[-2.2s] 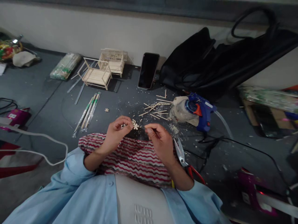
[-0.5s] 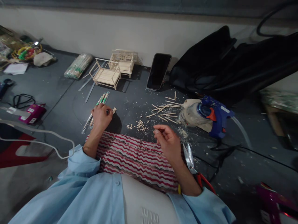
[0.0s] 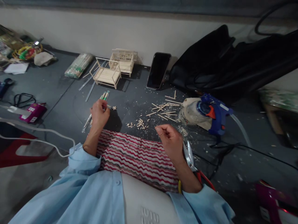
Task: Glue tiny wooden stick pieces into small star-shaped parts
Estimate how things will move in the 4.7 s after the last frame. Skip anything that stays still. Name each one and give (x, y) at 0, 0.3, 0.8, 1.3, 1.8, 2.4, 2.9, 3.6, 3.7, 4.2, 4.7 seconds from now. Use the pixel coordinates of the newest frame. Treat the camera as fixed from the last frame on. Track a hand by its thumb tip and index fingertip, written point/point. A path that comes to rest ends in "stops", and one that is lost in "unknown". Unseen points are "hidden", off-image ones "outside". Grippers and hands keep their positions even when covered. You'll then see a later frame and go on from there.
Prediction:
small wooden star: hidden hidden (124, 111) (146, 129) (150, 131) (149, 132) (148, 134) (149, 134) (149, 134) (149, 133) (146, 130)
left hand: (107, 108)/(107, 104) (108, 105)/(108, 105) (119, 111)/(118, 109) (144, 128)/(142, 126) (139, 119)/(138, 119) (147, 128)/(146, 127) (149, 132)/(145, 133) (148, 134)/(147, 134) (148, 133)/(146, 133) (149, 132)/(148, 134) (146, 128)/(145, 130)
right hand: (157, 127)/(156, 129) (159, 129)/(156, 124) (155, 130)/(151, 125) (142, 138)/(144, 124) (148, 132)/(146, 129) (147, 134)/(150, 126) (144, 137)/(149, 127) (146, 136)/(149, 128) (146, 137)/(149, 127) (145, 139)/(147, 125) (158, 127)/(155, 130)

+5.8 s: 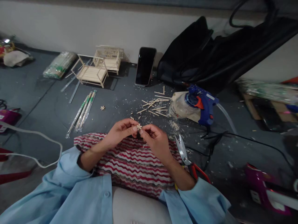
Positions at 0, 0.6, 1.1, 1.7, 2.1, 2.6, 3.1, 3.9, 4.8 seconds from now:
small wooden star: (139, 127) (138, 128) (139, 129) (138, 130) (137, 129) (138, 127) (138, 128) (138, 126) (101, 105)
left hand: (139, 127)/(139, 127) (140, 131)/(137, 129) (140, 131)/(138, 129) (140, 131)/(137, 130) (139, 131)/(137, 130) (138, 127)/(137, 127) (139, 130)/(138, 128) (138, 128)/(138, 124) (98, 103)/(99, 105)
right hand: (140, 130)/(140, 133) (142, 129)/(139, 127) (141, 129)/(140, 130) (141, 130)/(140, 131) (141, 130)/(140, 133) (142, 129)/(140, 126) (141, 128)/(139, 129) stops

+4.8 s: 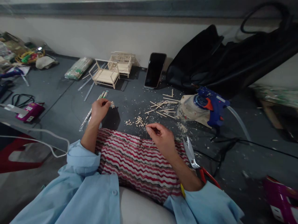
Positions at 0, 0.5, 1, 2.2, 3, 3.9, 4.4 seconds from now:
small wooden star: (112, 104) (114, 106) hidden hidden hidden (152, 134) (151, 130)
left hand: (110, 102)/(110, 104) (112, 104)/(112, 106) (132, 110)/(128, 116) (112, 104)/(112, 100) (128, 107)/(121, 111) (153, 130)/(148, 134) (152, 127)/(148, 131)
right hand: (147, 127)/(145, 128) (147, 128)/(145, 128) (156, 122)/(152, 125) (152, 124)/(149, 126) (132, 132)/(135, 118) (145, 137)/(146, 128) (152, 129)/(152, 131)

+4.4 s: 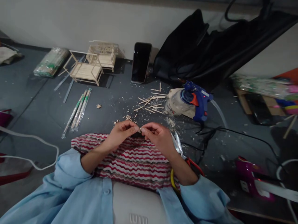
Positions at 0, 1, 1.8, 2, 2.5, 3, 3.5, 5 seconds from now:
small wooden star: (140, 130) (140, 128) (135, 122) (137, 127) (133, 122) (99, 106) stops
left hand: (141, 127)/(138, 130) (140, 128)/(138, 131) (133, 123)/(132, 127) (135, 128)/(135, 130) (130, 121)/(129, 124) (97, 107)/(96, 110) (111, 112)/(112, 113) (136, 130)/(136, 128)
right hand: (141, 129)/(141, 130) (140, 130)/(138, 129) (153, 124)/(149, 124) (141, 130)/(138, 124) (152, 124)/(151, 130) (152, 122)/(151, 125) (148, 124)/(148, 121) (139, 133)/(137, 131)

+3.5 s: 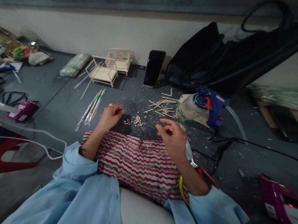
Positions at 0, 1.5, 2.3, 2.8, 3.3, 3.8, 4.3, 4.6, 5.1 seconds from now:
red and yellow handled scissors: (194, 165) (194, 165) (194, 165) (194, 165) (193, 165) (195, 166) (163, 140) (150, 133) (149, 135)
tiny wooden stick piece: hidden (147, 130) (148, 131) (145, 129) (141, 123) (140, 124) (140, 125) hidden hidden
left hand: (122, 111)/(122, 112) (147, 129)/(146, 128) (149, 133)/(147, 130) (146, 129)/(144, 129) (140, 122)/(141, 123) (139, 125)/(138, 124) (140, 126)/(137, 124) (138, 123)/(134, 121) (139, 123)/(137, 122)
right hand: (158, 125)/(158, 123) (149, 133)/(147, 131) (151, 132)/(148, 133) (156, 133)/(155, 134) (191, 177)/(196, 166) (197, 181)/(202, 168) (163, 147)/(162, 129) (153, 141)/(154, 124) (152, 143)/(150, 127)

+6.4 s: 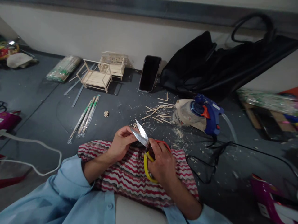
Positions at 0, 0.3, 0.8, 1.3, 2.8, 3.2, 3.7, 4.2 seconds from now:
red and yellow handled scissors: (148, 145) (148, 145) (153, 145) (149, 144) (171, 154) (172, 151) stops
left hand: (140, 136)/(133, 136) (140, 136)/(135, 135) (139, 133)/(137, 131) (138, 135)/(137, 131) (127, 124)/(128, 123) (125, 123)/(128, 124) (129, 124)/(133, 123) (134, 123)/(133, 123)
right hand: (150, 151)/(148, 138) (153, 151)/(148, 139) (156, 148)/(153, 136) (152, 149)/(148, 137) (173, 163)/(175, 151) (153, 149)/(150, 143) (148, 149)/(145, 146) (149, 149)/(146, 146)

